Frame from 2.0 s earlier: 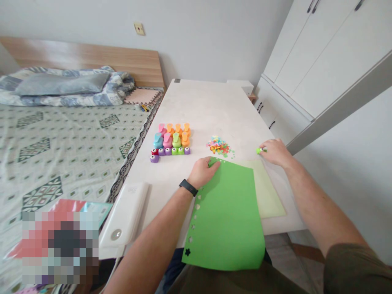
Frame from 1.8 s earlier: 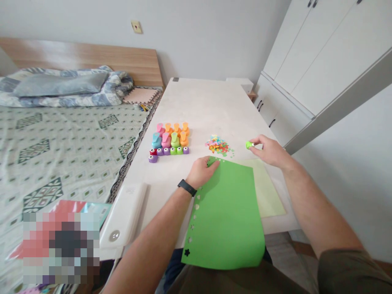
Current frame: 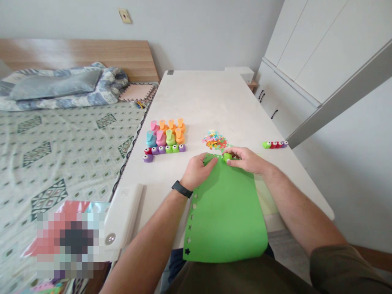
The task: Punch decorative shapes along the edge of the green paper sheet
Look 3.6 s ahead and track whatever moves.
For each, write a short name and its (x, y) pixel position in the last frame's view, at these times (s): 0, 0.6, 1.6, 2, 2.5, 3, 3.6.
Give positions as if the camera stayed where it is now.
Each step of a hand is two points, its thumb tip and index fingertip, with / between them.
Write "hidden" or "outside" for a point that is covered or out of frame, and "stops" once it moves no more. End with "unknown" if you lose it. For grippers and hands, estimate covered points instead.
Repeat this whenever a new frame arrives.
small green craft punch: (227, 158) (227, 157) (228, 158) (228, 158) (230, 150) (231, 145) (232, 144)
right hand: (227, 164)/(222, 157) (226, 165)/(223, 158) (225, 165)/(224, 160) (225, 166)/(224, 160) (227, 155)/(226, 150) (233, 141)/(228, 145) (234, 140)/(230, 142)

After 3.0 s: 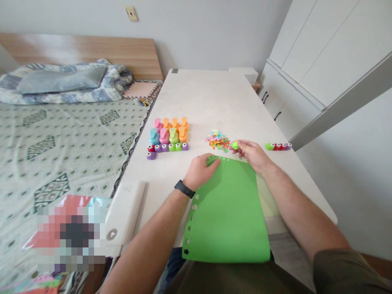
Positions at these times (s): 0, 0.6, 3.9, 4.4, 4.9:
small green craft punch: (235, 145) (236, 144) (159, 155) stops
right hand: (237, 142)/(232, 145) (237, 141)/(233, 143) (165, 151)/(167, 144) (260, 141)/(262, 134) (269, 144)/(268, 143)

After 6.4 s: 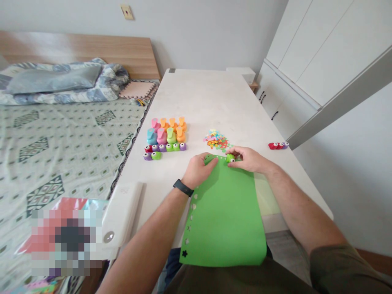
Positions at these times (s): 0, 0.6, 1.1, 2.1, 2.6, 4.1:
small green craft punch: (230, 158) (231, 158) (231, 158) (231, 158) (231, 158) (234, 144)
right hand: (229, 166)/(226, 156) (229, 166)/(225, 156) (230, 164)/(225, 156) (230, 165)/(226, 159) (229, 164)/(227, 160) (235, 140)/(232, 142)

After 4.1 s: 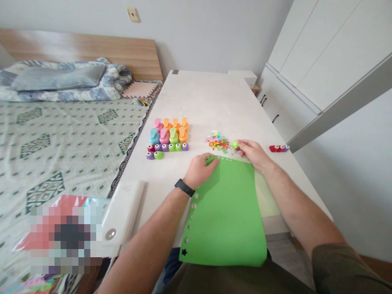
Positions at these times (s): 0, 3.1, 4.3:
green paper sheet: (225, 212) (223, 222) (225, 214)
small green craft punch: (236, 145) (166, 154) (166, 154)
small red craft punch: (273, 149) (273, 149) (252, 146)
left hand: (219, 159)/(217, 163) (222, 144)/(219, 143) (219, 160)/(216, 164)
right hand: (237, 142)/(234, 143) (179, 148)/(182, 143) (255, 149)/(254, 145)

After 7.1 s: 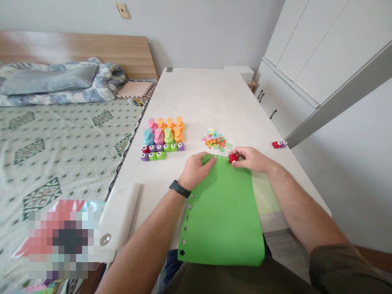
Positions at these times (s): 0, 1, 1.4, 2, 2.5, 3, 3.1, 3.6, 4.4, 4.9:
left hand: (216, 158)/(215, 161) (216, 159)/(214, 161) (216, 159)/(215, 162) (216, 159)/(214, 162) (216, 159)/(215, 160) (216, 158)/(215, 160) (217, 158)/(215, 161) (216, 158)/(215, 159) (238, 171)/(230, 159) (236, 172)/(229, 160)

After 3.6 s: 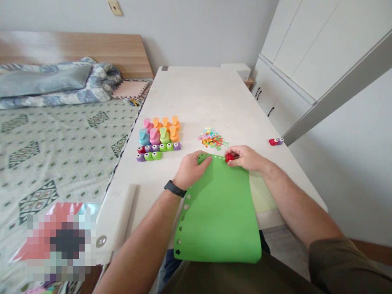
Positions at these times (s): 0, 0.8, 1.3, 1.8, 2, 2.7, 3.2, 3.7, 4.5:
left hand: (212, 157)/(211, 158) (235, 169)/(226, 157) (233, 170)/(226, 158) (232, 170)/(225, 158) (232, 170)/(224, 159) (227, 169)/(222, 153) (217, 159)/(216, 162) stops

